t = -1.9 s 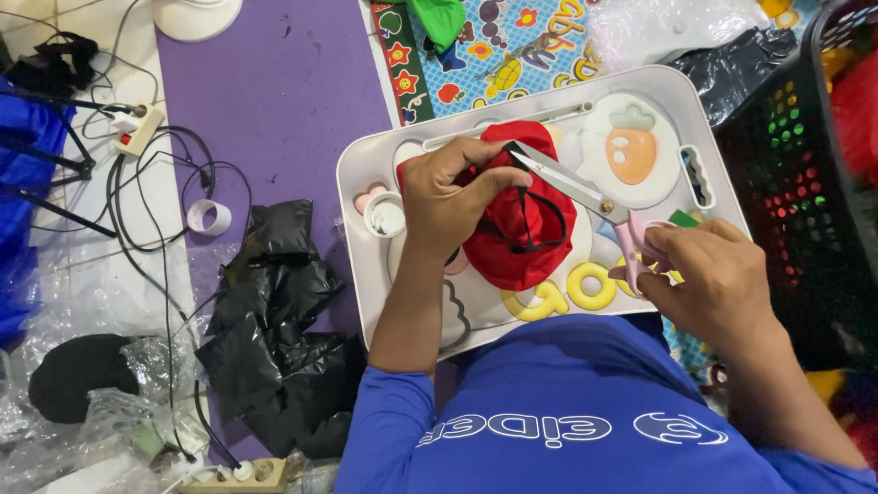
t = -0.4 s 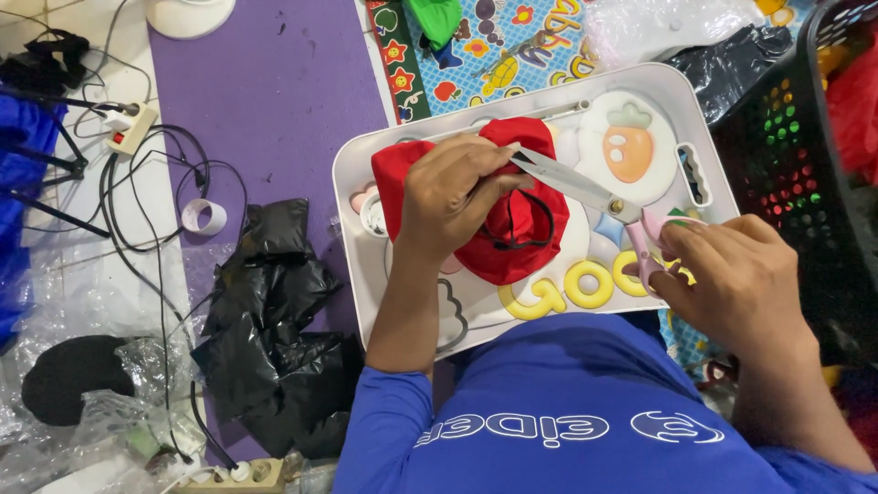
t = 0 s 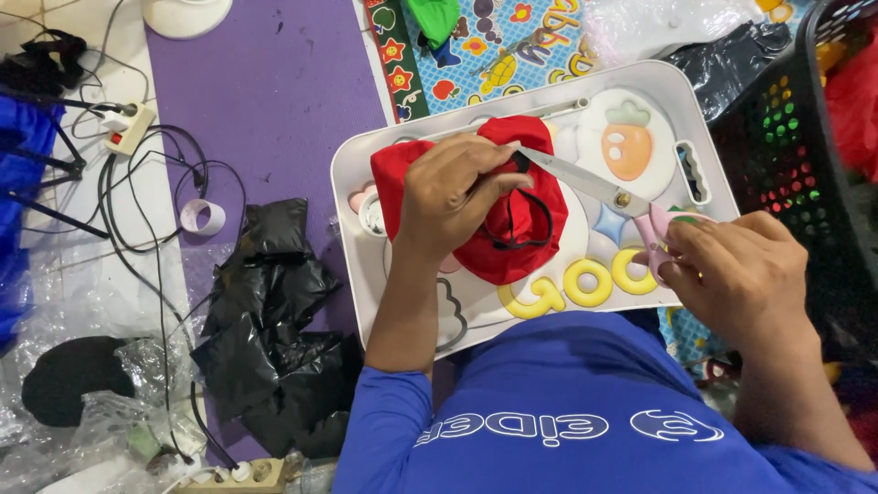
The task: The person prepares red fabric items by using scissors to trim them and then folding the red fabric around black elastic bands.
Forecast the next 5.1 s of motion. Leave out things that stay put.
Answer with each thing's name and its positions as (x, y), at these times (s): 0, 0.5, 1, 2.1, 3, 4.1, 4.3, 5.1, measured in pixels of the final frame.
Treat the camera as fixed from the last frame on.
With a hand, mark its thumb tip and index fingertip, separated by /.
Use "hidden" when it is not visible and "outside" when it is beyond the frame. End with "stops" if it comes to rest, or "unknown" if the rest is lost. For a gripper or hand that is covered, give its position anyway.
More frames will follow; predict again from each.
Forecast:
pink-handled scissors: (621, 200) (615, 200) (635, 193) (629, 199) (662, 145) (652, 148) (671, 142) (671, 142)
red fabric item with black elastic: (497, 209) (498, 208) (509, 204) (506, 215) (510, 208) (560, 199) (589, 194) (570, 204)
left hand: (530, 182)/(513, 156) (523, 178)/(514, 156) (514, 170)/(509, 150) (517, 186)/(516, 166) (514, 176)/(489, 134) (513, 179)/(517, 172) (570, 182)/(579, 173) (520, 203)/(533, 208)
right hand: (668, 253)/(676, 233) (653, 256)/(662, 233) (665, 256)/(670, 224) (665, 253)/(674, 230) (669, 215)/(690, 193) (666, 188)/(680, 176) (630, 197)/(635, 172) (588, 165)/(605, 177)

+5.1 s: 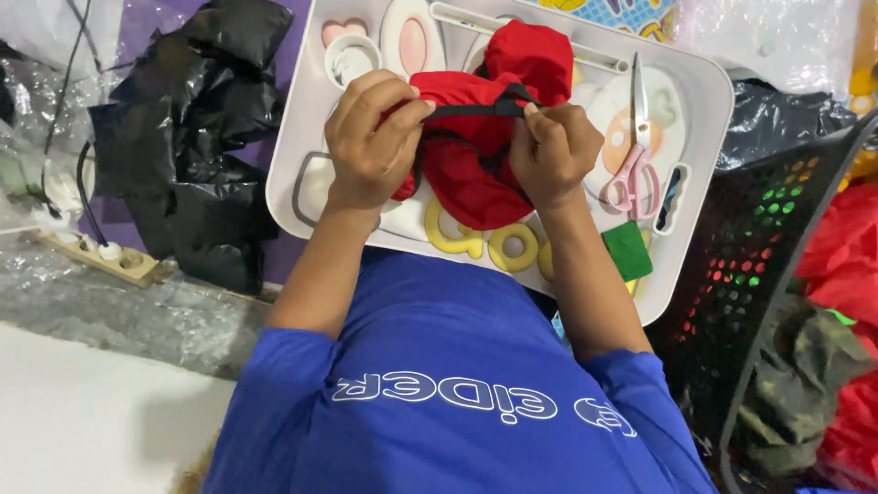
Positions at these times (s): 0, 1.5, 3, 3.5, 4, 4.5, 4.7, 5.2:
red fabric item with black elastic: (480, 130) (447, 142) (444, 155) (445, 158) (447, 154) (448, 151) (443, 143) (455, 131)
left hand: (424, 96)/(428, 106) (441, 165)/(428, 112) (437, 142)/(443, 150) (432, 151)/(437, 143) (412, 133)/(412, 145) (361, 122)/(356, 140) (335, 117)/(328, 138) (473, 179)/(482, 176)
right hand: (529, 102)/(534, 123) (469, 133)/(469, 118) (465, 143)/(469, 140) (459, 144)/(455, 134) (480, 128)/(491, 154) (528, 112)/(534, 141) (521, 112)/(528, 137) (514, 110)/(521, 126)

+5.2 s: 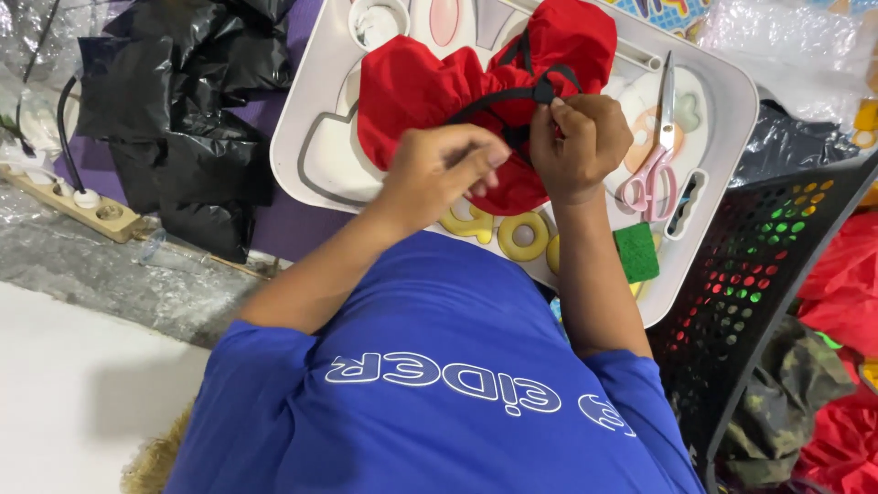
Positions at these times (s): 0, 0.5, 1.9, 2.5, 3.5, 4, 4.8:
red fabric item with black elastic: (487, 103) (490, 102) (481, 89) (490, 100) (503, 114) (506, 126) (501, 117)
left hand: (503, 157)/(509, 157) (447, 84)/(461, 92) (473, 107)/(452, 91) (429, 89)/(432, 90) (497, 101)/(503, 92) (475, 105)/(479, 110) (469, 101)/(465, 113)
right hand: (553, 95)/(559, 114) (541, 99)/(554, 75) (497, 124)/(517, 116) (549, 90)/(549, 111) (530, 108)/(528, 102) (552, 96)/(548, 85) (544, 95)/(545, 118)

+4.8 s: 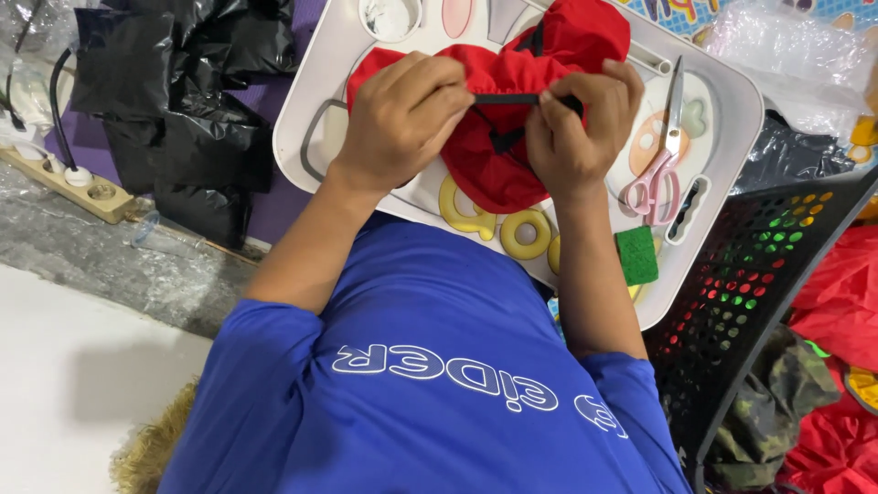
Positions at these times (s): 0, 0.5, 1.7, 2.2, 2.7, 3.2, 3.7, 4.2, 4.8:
red fabric item with black elastic: (501, 107) (498, 105) (486, 111) (500, 112) (501, 90) (495, 85) (496, 88) (492, 114) (465, 106)
left hand: (469, 88)/(464, 101) (427, 79)/(407, 114) (412, 71)/(421, 79) (449, 77)/(457, 63) (489, 100)/(499, 101) (428, 70)/(420, 104) (419, 67)/(415, 101) (409, 103)/(403, 61) outside/(338, 46)
right hand: (546, 85)/(546, 109) (576, 92)/(572, 122) (564, 80)/(555, 80) (540, 84)/(543, 77) (520, 93)/(519, 93) (585, 90)/(576, 98) (588, 90)/(582, 102) (547, 99)/(552, 86) (576, 86)/(573, 93)

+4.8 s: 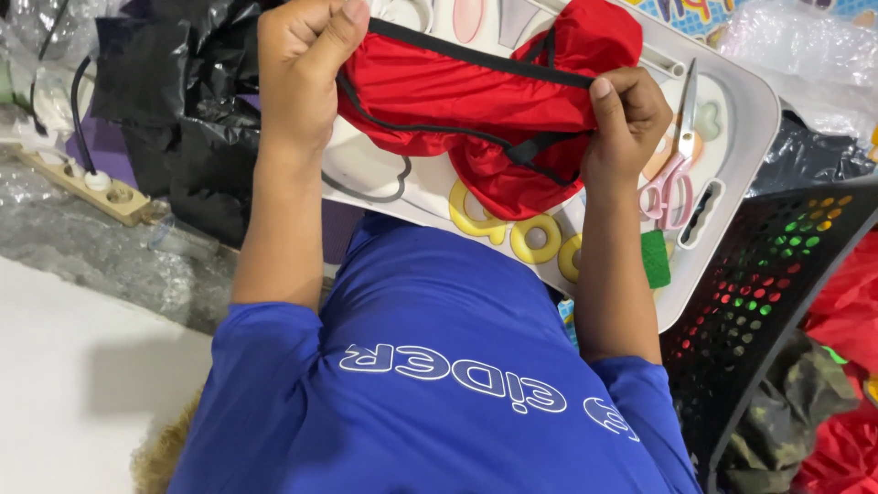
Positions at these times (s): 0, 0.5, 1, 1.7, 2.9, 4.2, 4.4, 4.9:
red fabric item with black elastic: (487, 110) (501, 74) (525, 74) (526, 67) (547, 80) (553, 67) (563, 74) (605, 31)
left hand: (356, 6)/(362, 54) outside outside outside outside outside (544, 8)/(533, 12) outside
right hand: (600, 85)/(597, 93) (592, 61)/(593, 47) (612, 21)/(626, 8) (671, 66)/(675, 71) (679, 74)/(682, 66) (614, 52)/(695, 33) (599, 61)/(633, 45) (766, 98)/(760, 113)

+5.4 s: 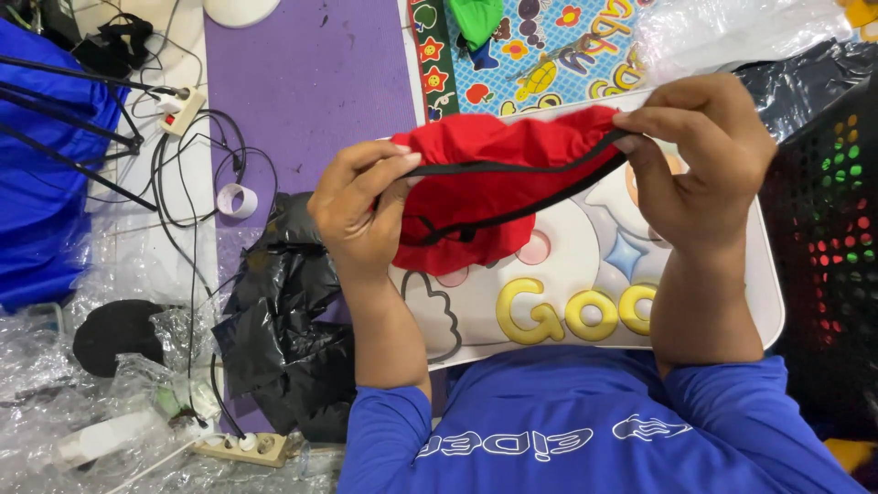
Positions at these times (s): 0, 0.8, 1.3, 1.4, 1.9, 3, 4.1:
red fabric item with black elastic: (494, 181) (493, 192) (511, 189) (514, 186) (496, 178) (497, 188) (549, 179)
left hand: (421, 171)/(412, 156) (348, 195)/(358, 184) (439, 199)/(437, 176) (452, 194)/(444, 167) (404, 176)/(393, 186) (419, 187)/(415, 199) (534, 214)/(519, 151)
right hand: (613, 131)/(624, 121) (670, 109)/(674, 101) (650, 108)/(656, 98) (645, 114)/(655, 100) (619, 130)/(637, 131) (636, 118)/(642, 148) (635, 122)/(638, 116)

